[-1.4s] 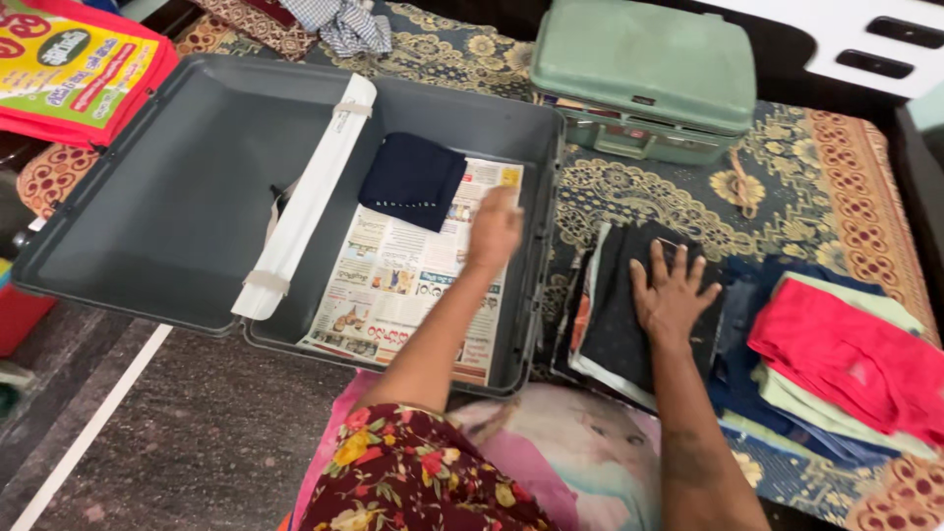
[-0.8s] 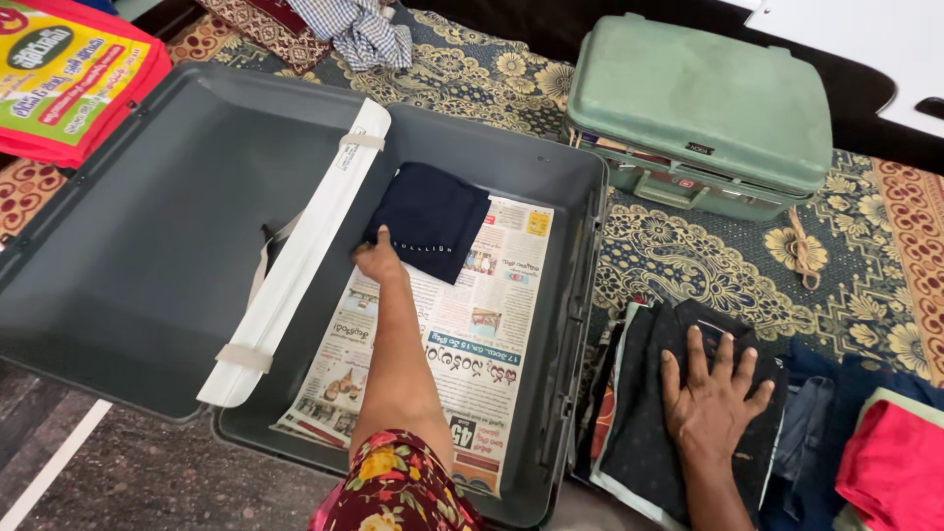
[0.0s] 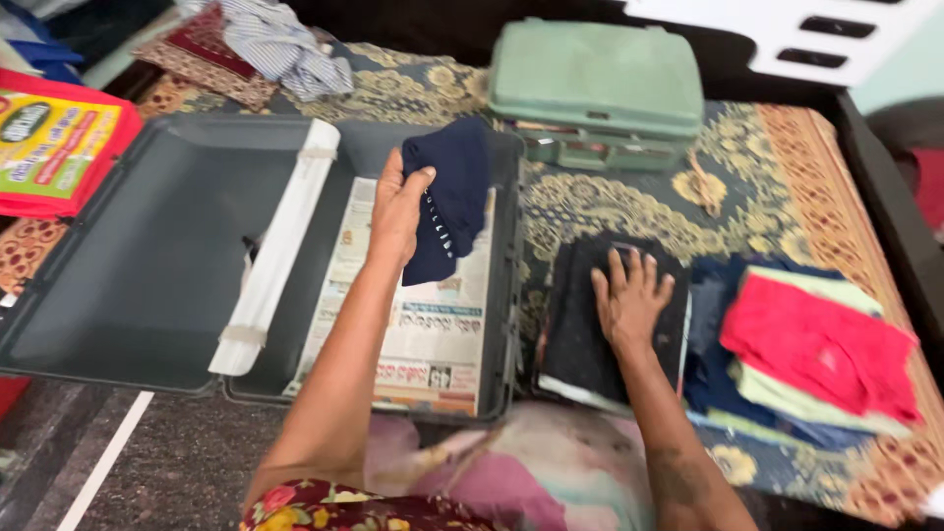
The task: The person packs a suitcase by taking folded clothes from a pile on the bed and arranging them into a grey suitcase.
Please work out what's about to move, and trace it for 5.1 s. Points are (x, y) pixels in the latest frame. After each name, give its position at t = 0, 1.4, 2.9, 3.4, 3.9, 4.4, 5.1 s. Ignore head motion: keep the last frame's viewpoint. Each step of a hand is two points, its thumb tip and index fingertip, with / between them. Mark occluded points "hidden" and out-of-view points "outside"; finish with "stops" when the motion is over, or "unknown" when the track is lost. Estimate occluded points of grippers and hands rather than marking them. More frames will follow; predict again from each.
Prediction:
folded navy garment: (447, 199) (627, 329) (630, 324) (617, 321) (617, 314) (644, 307) (653, 306)
left hand: (430, 171)/(429, 152) (455, 528)/(491, 464) (588, 318)/(561, 286) (583, 339)/(541, 311) (590, 327)/(582, 319) (577, 310)/(580, 286) (602, 333)/(626, 338)
right hand: (596, 274)/(617, 249) outside/(579, 485) (680, 315)/(703, 298) (661, 343)/(684, 333) (645, 361)/(678, 311) (704, 329)/(706, 287) (665, 341)/(671, 338)

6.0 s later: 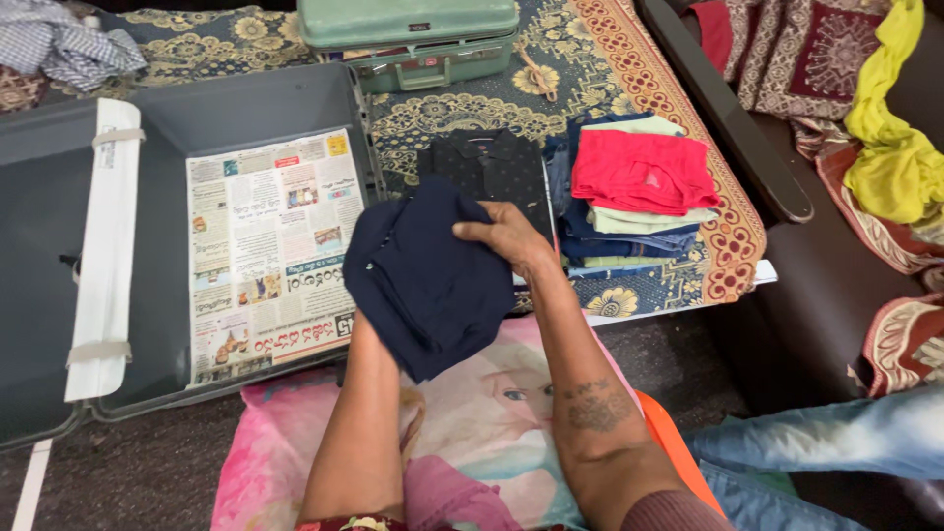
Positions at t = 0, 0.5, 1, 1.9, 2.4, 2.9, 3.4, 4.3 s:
folded navy garment: (431, 277) (350, 219) (330, 261) (317, 150) (328, 170) (322, 164) (309, 167) (309, 167)
left hand: (378, 226)/(413, 216) (332, 236)/(282, 198) (300, 267)/(276, 245) (299, 196)/(269, 200) (313, 205)/(307, 204) (317, 218)/(319, 191) (321, 214)/(310, 179) (421, 259)/(404, 222)
right hand: (458, 230)/(454, 216) (391, 187)/(385, 161) (354, 248)/(344, 220) (353, 151)/(363, 118) (363, 175)/(356, 159) (311, 200)/(322, 196) (518, 153)/(502, 118) (649, 178)/(654, 140)

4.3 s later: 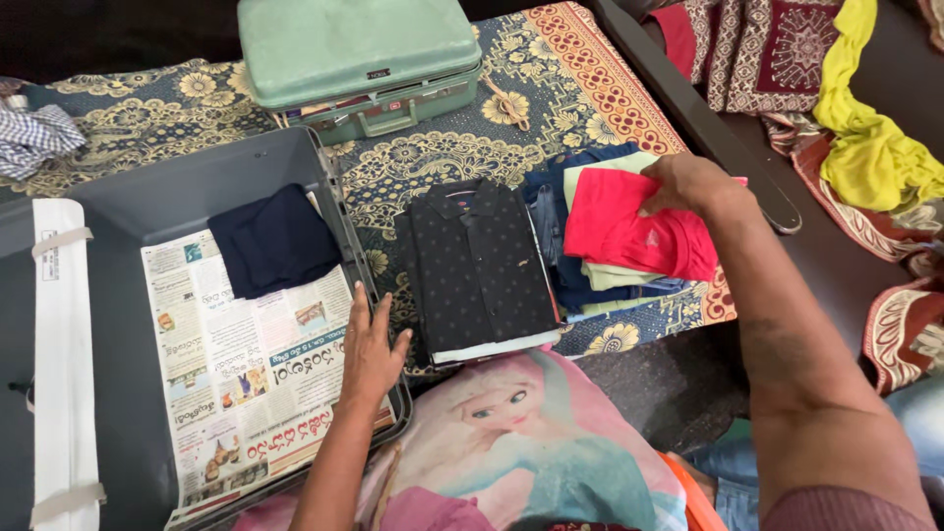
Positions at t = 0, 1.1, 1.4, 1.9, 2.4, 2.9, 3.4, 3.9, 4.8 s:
folded red T-shirt: (643, 224) (279, 323) (306, 353) (350, 390) (329, 398) stops
pale green T-shirt: (612, 274) (612, 274) (612, 274) (612, 274) (612, 274) (612, 274) (626, 206) (660, 212) (132, 404)
left hand: (409, 332)/(386, 294) (260, 341)/(254, 323) (249, 372)/(242, 365) (292, 384)/(271, 377) (283, 399)/(267, 384) (283, 396)/(269, 383) (284, 395)/(271, 385) (317, 364)/(307, 345) (190, 370)/(212, 338)
right hand: (642, 216)/(642, 172) (297, 313)/(276, 291) (315, 362)/(278, 357) (360, 420)/(344, 420) (427, 299)/(405, 274) (639, 273)/(637, 220) (630, 233)/(635, 214) (690, 166)/(684, 151) (226, 420)/(176, 345)

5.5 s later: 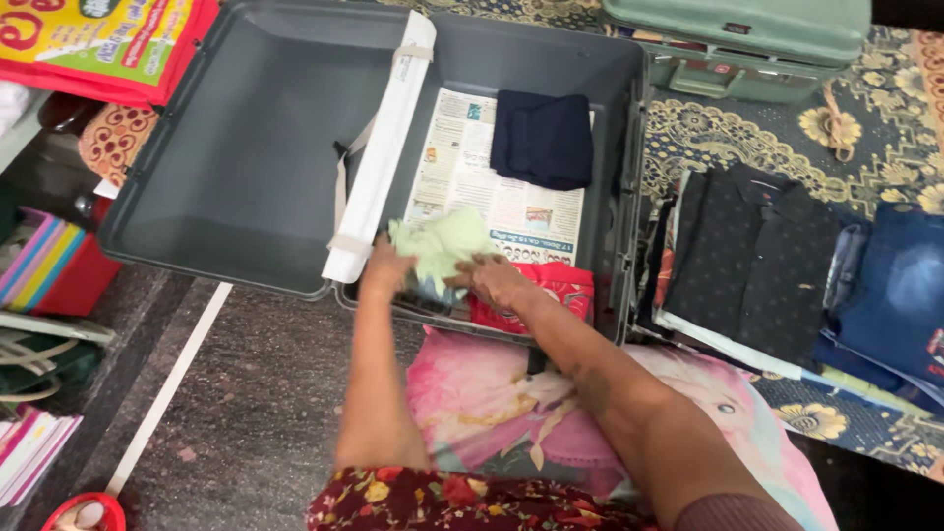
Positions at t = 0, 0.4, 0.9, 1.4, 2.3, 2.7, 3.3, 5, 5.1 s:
pale green T-shirt: (440, 251) (442, 252) (443, 267) (442, 265) (444, 270) (443, 269) (423, 265) (427, 277) (427, 277)
dark blue denim shorts: (897, 292) (897, 292) (897, 292) (897, 292) (897, 292) (897, 292) (897, 292) (911, 100) (768, 68)
left hand: (415, 256)/(386, 232) (397, 256)/(403, 251) (397, 250)/(406, 239) (396, 262)/(401, 257) (394, 262)/(395, 265) (391, 257)/(394, 258) (440, 312)/(434, 312) (459, 288)/(452, 267) (459, 288)/(453, 267)
right hand: (473, 282)/(442, 277) (461, 292)/(433, 280) (481, 271)/(480, 245) (497, 259)/(512, 218) (502, 262)/(490, 215) (473, 324)/(464, 314) (500, 278)/(489, 257) outside (862, 26)/outside

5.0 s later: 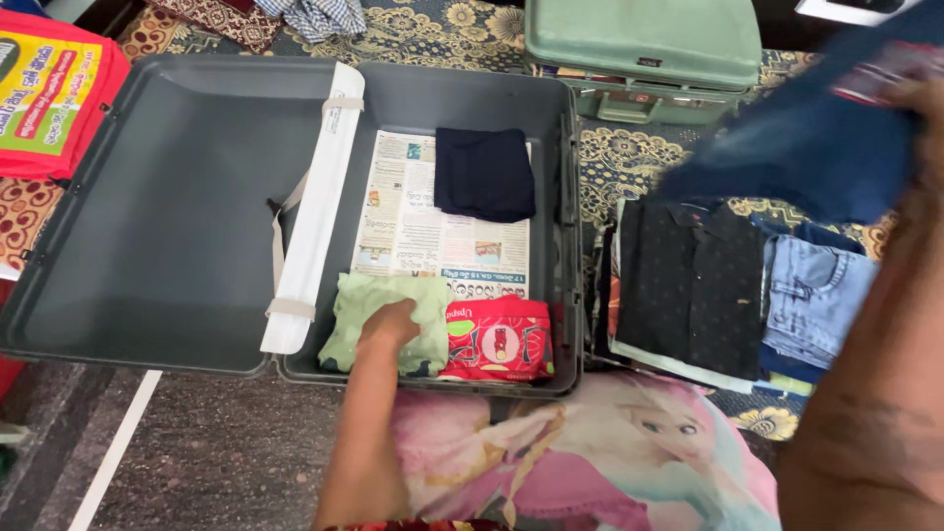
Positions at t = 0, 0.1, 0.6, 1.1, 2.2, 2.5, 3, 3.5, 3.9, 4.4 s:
dark blue denim shorts: (811, 133) (689, 108) (428, 148) (431, 170) stops
light blue denim shorts: (814, 299) (814, 299) (814, 299) (814, 299) (814, 299) (847, 313) (829, 308) outside (498, 213) (471, 242)
left hand: (420, 329)/(411, 308) (420, 329)/(413, 308) (413, 334)/(409, 314) (414, 332)/(407, 310) (401, 323)/(398, 294) (392, 302)/(390, 284) (410, 287)/(412, 278) (443, 259)/(443, 244) (381, 242)/(433, 223) (437, 253)/(416, 236)
right hand: (900, 107)/(909, 89) (763, 72)/(774, 47) (467, 138)/(475, 125) (475, 174)/(495, 137) (849, 310)/(848, 302) (896, 355)/(918, 351) (866, 328)/(865, 324) (931, 253)/outside (578, 251)/(597, 187) (525, 259)/(532, 219)

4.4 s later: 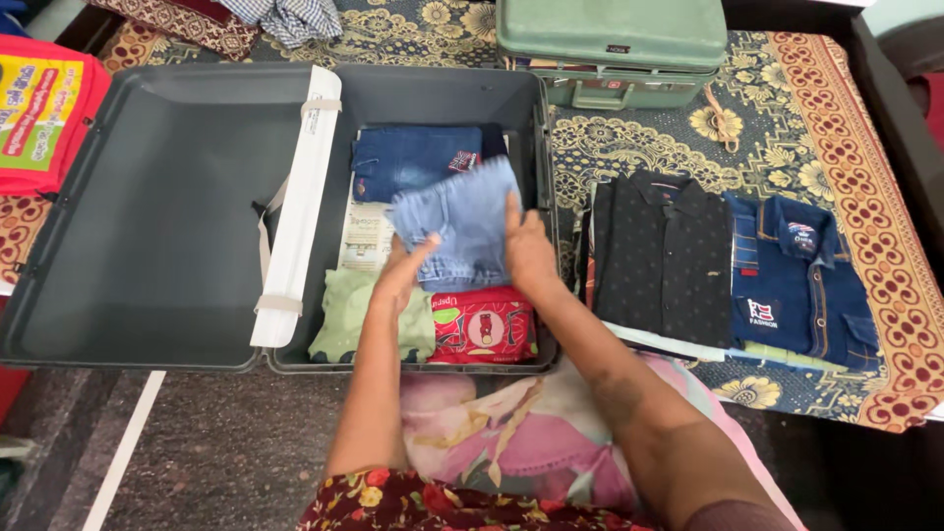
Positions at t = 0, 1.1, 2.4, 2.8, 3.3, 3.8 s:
blue denim collared shirt: (797, 280) (797, 280) (829, 267) (824, 277) (830, 267) (827, 248)
folded olive green garment: (789, 357) (789, 357) (789, 357) (789, 357) (822, 319) (827, 293)
left hand: (425, 237)/(405, 223) (420, 274)/(417, 235) (444, 305)/(434, 279) stops
right hand: (512, 238)/(517, 199) (479, 286)/(470, 259) (855, 308)/(829, 308) (829, 324)/(813, 338) (844, 298)/(814, 303) (849, 271)/(819, 278)

